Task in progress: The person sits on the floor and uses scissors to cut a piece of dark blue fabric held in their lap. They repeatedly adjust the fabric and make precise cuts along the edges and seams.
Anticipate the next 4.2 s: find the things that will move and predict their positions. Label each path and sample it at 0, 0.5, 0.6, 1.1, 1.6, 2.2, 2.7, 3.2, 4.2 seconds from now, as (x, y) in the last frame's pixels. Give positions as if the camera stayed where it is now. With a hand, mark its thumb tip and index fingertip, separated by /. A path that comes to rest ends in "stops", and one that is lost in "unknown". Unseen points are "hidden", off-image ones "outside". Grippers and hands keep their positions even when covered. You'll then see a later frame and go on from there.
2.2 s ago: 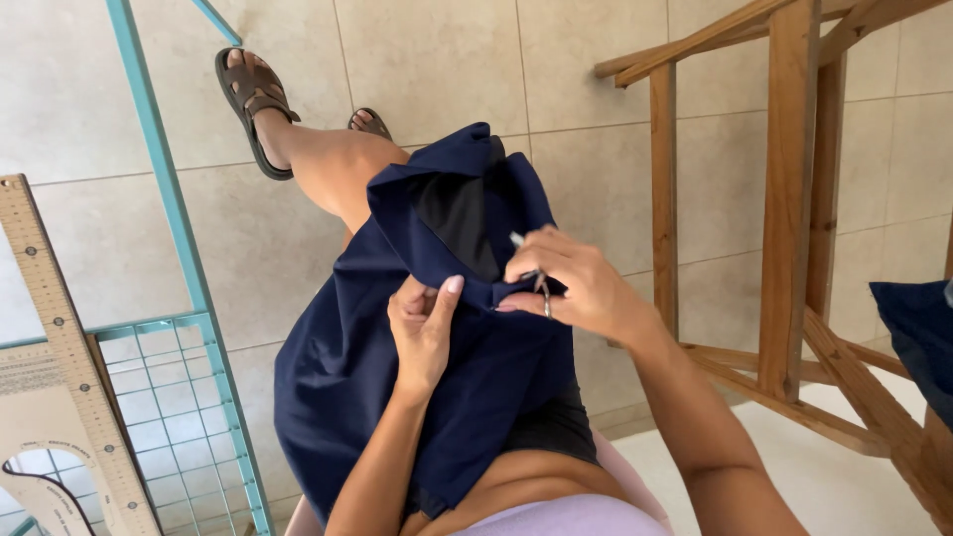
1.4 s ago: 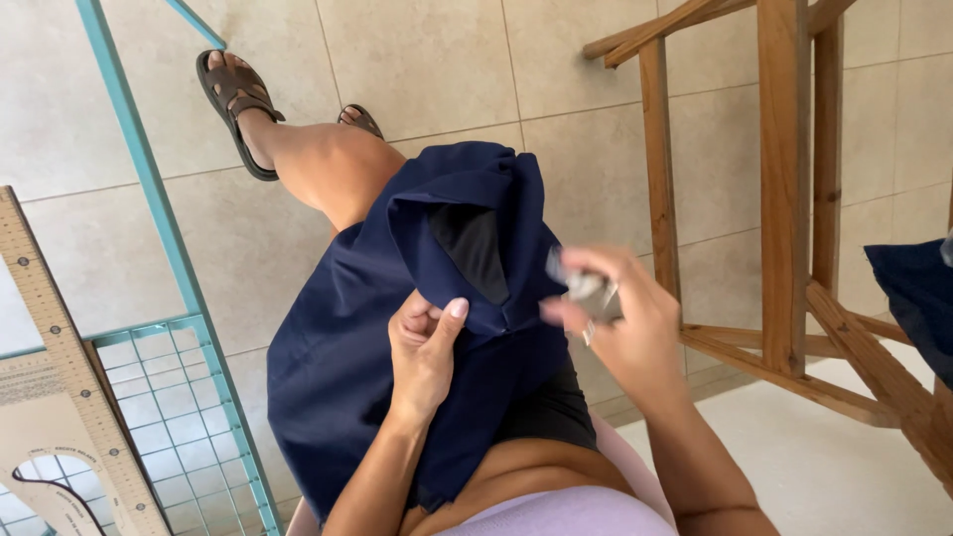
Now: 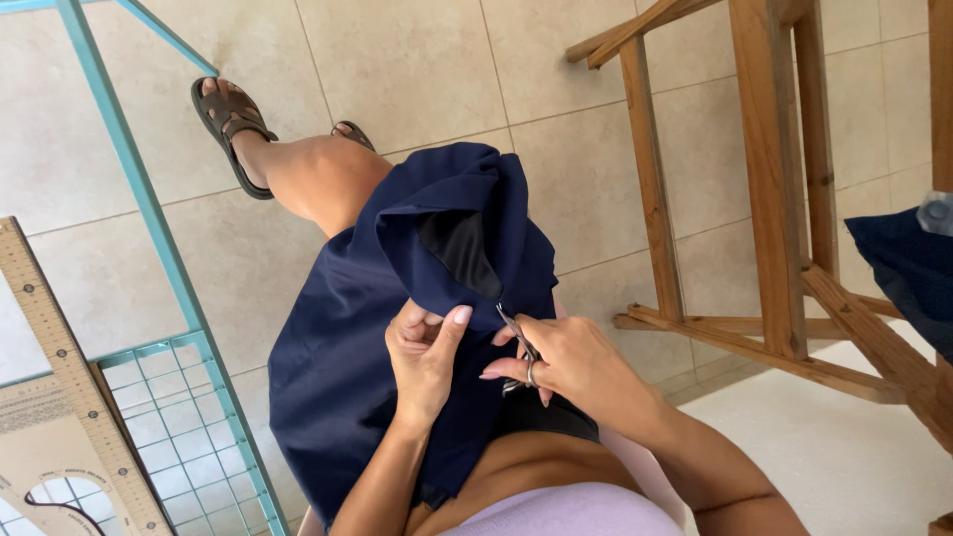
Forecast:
right hand: (492, 373)/(500, 349) (493, 364)/(502, 349) (493, 364)/(503, 347) (494, 365)/(505, 347) (497, 361)/(505, 348) (494, 375)/(500, 376) (498, 408)/(500, 398) (493, 376)/(499, 364) (507, 402)/(508, 397)

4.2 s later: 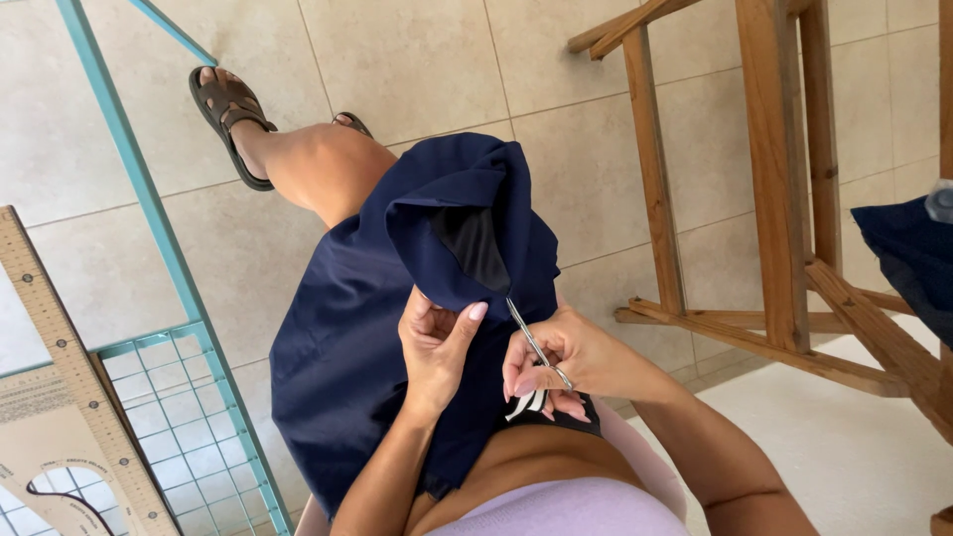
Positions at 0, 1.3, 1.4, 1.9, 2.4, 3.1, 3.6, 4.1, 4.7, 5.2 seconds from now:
navy blue fabric garment: (414, 319) (415, 319) (415, 320) (420, 319) (422, 312) (422, 313) (423, 313) (424, 315) (430, 318) (433, 320)
small metal scissors: (533, 342) (532, 332) (532, 331) (559, 281) (575, 311) (523, 332) (527, 333) (536, 335) (567, 307) (588, 303)
left hand: (475, 304)/(463, 297) (480, 305)/(469, 294) (480, 304)/(470, 293) (472, 289)/(462, 281) (446, 282)/(439, 292) (460, 299)/(450, 304) (459, 299)/(449, 302) (467, 304)/(456, 308) (456, 296)/(441, 307) (467, 294)/(455, 301)
right hand: (509, 393)/(510, 388) (503, 361)/(506, 354) (504, 357)/(504, 353) (521, 272)/(510, 260) (545, 297)/(547, 307) (496, 365)/(511, 343) (500, 361)/(509, 343) (503, 357)/(515, 344) (531, 310)/(534, 286) (540, 320)/(542, 306)

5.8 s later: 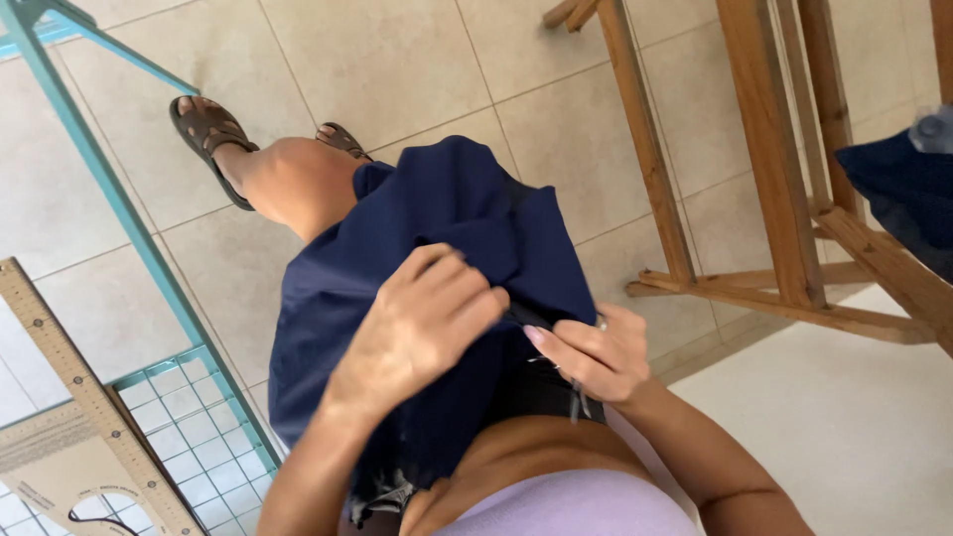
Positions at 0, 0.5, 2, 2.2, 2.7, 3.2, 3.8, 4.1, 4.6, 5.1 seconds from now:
navy blue fabric garment: (424, 298) (478, 283) (406, 301) (400, 298) (399, 303) (422, 318) (400, 270) (385, 264) (359, 279) (346, 293)
small metal scissors: (578, 390) (715, 419) (570, 274) (574, 297) (612, 259) (670, 294) (475, 431) (460, 444) (470, 349) (504, 390)
left hand: (500, 294)/(497, 304) (568, 327)/(557, 351) (500, 346)/(468, 335) (454, 338)/(461, 323) (472, 349)/(445, 321) (369, 316)/(379, 312) (413, 203)/(406, 183) (409, 353)/(360, 345) (426, 372)/(406, 369) (447, 381)/(423, 417)
right hand: (553, 346)/(537, 333) (611, 333)/(614, 302) (510, 293)/(518, 296) (508, 314)/(518, 317) (563, 248)/(571, 261) (615, 303)/(624, 286) (445, 423)/(418, 406) (442, 430)/(422, 432) (437, 367)/(436, 333) (458, 378)/(460, 376)

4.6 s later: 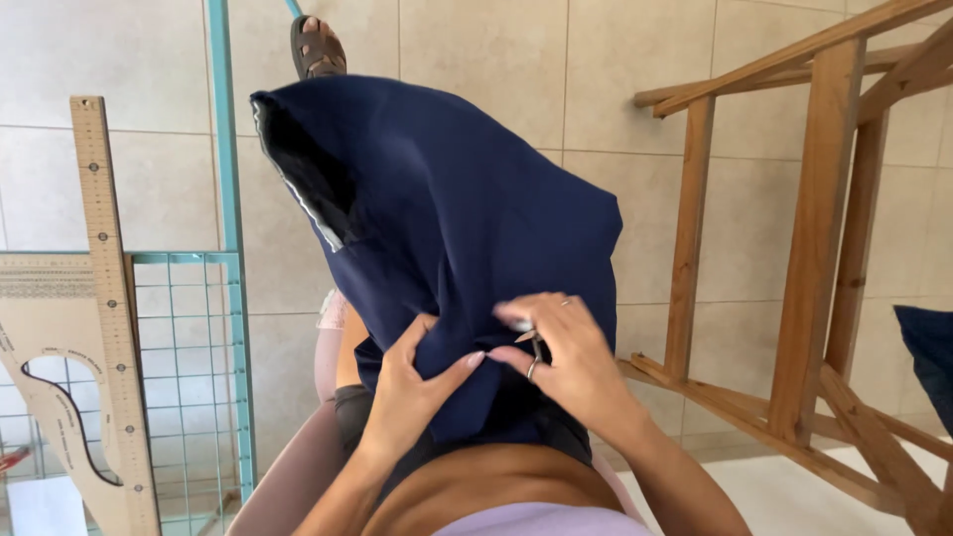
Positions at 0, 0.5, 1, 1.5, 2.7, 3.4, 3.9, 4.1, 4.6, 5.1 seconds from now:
navy blue fabric garment: (454, 246) (442, 253) (438, 257) (440, 256) (441, 261) (443, 263) (442, 262) (445, 254) (446, 261) (449, 267)
small metal scissors: (533, 348) (563, 397) (597, 431) (553, 408) (548, 402) (571, 383) (563, 344) (579, 372) (601, 371) (575, 383)
left hand: (479, 355)/(459, 345) (500, 370)/(462, 396) (501, 386)/(488, 401) (504, 393)/(492, 410) (511, 404)/(500, 415) (517, 410)/(511, 398) (513, 411)/(487, 399) (458, 342)/(448, 332) (347, 304)/(337, 328) (409, 291)/(393, 262)
right hand: (495, 354)/(507, 323) (519, 371)/(525, 368) (572, 464)/(577, 401) (539, 446)/(582, 417) (528, 442)/(566, 408) (538, 407)/(552, 376) (549, 334)/(563, 342) (562, 352)/(578, 366) (579, 358)/(590, 368) (551, 372)/(558, 376)

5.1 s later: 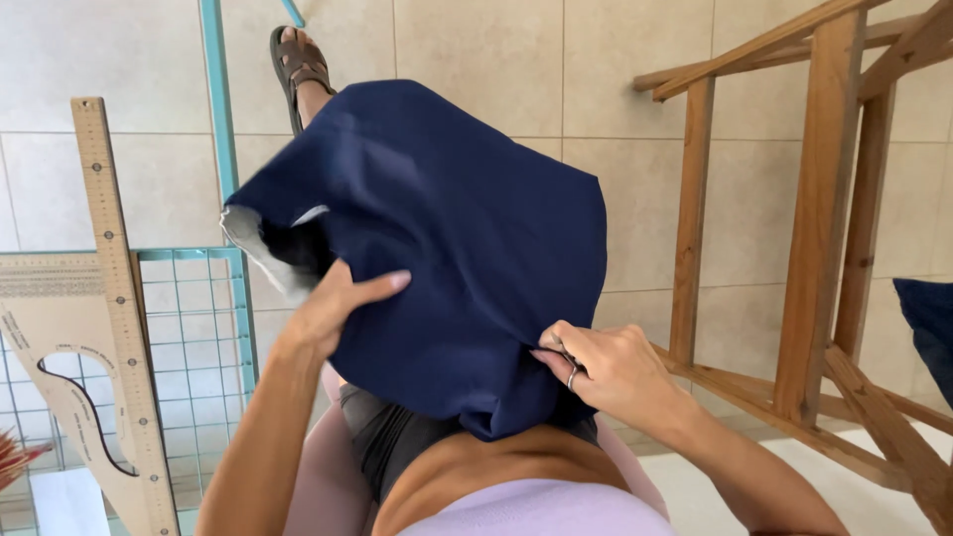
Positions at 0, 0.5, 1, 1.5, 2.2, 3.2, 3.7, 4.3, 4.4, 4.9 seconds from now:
navy blue fabric garment: (442, 253) (448, 262) (448, 270) (447, 274) (445, 276) (444, 276) (445, 279) stops
small metal scissors: (569, 362) (573, 362) (629, 387) (574, 412) (574, 411) (569, 399) stops
left hand: (404, 278)/(389, 251) (531, 371)/(527, 304) (507, 387)/(499, 313) (494, 366)/(488, 326) (478, 363)/(472, 324) (484, 371)/(478, 328) (491, 378)/(482, 321) (501, 392)/(490, 327) (505, 398)/(498, 336) (511, 404)/(503, 365)
right hand: (545, 352)/(553, 356) (547, 344)/(541, 340) (602, 393)/(580, 346) (574, 442)/(599, 416) (556, 443)/(598, 419) (549, 421)/(591, 405) (556, 415)/(603, 405) (564, 416)/(613, 407) (563, 421)/(608, 405) (566, 426)/(610, 407)

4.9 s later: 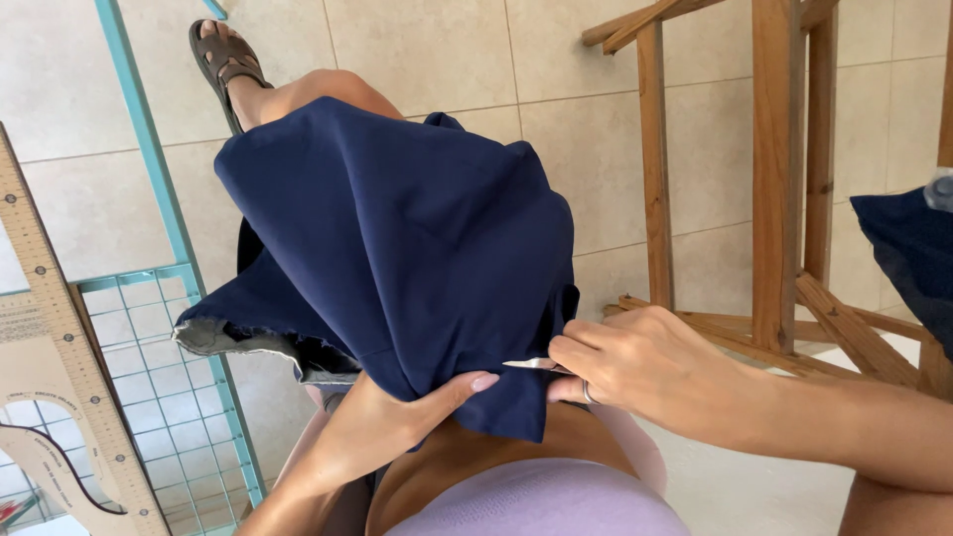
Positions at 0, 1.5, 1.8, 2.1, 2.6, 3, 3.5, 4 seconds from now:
left hand: (486, 378)/(475, 340) (489, 387)/(483, 328) (495, 391)/(494, 334) (496, 390)/(495, 335) (500, 388)/(502, 341) (451, 386)/(424, 318) (438, 382)/(428, 338) (439, 387)/(399, 418)
right hand: (548, 392)/(589, 366) (538, 390)/(588, 379) (533, 393)/(581, 374) (535, 389)/(585, 380) (531, 392)/(582, 379) (520, 386)/(577, 372) (513, 395)/(565, 368) (522, 390)/(573, 370)

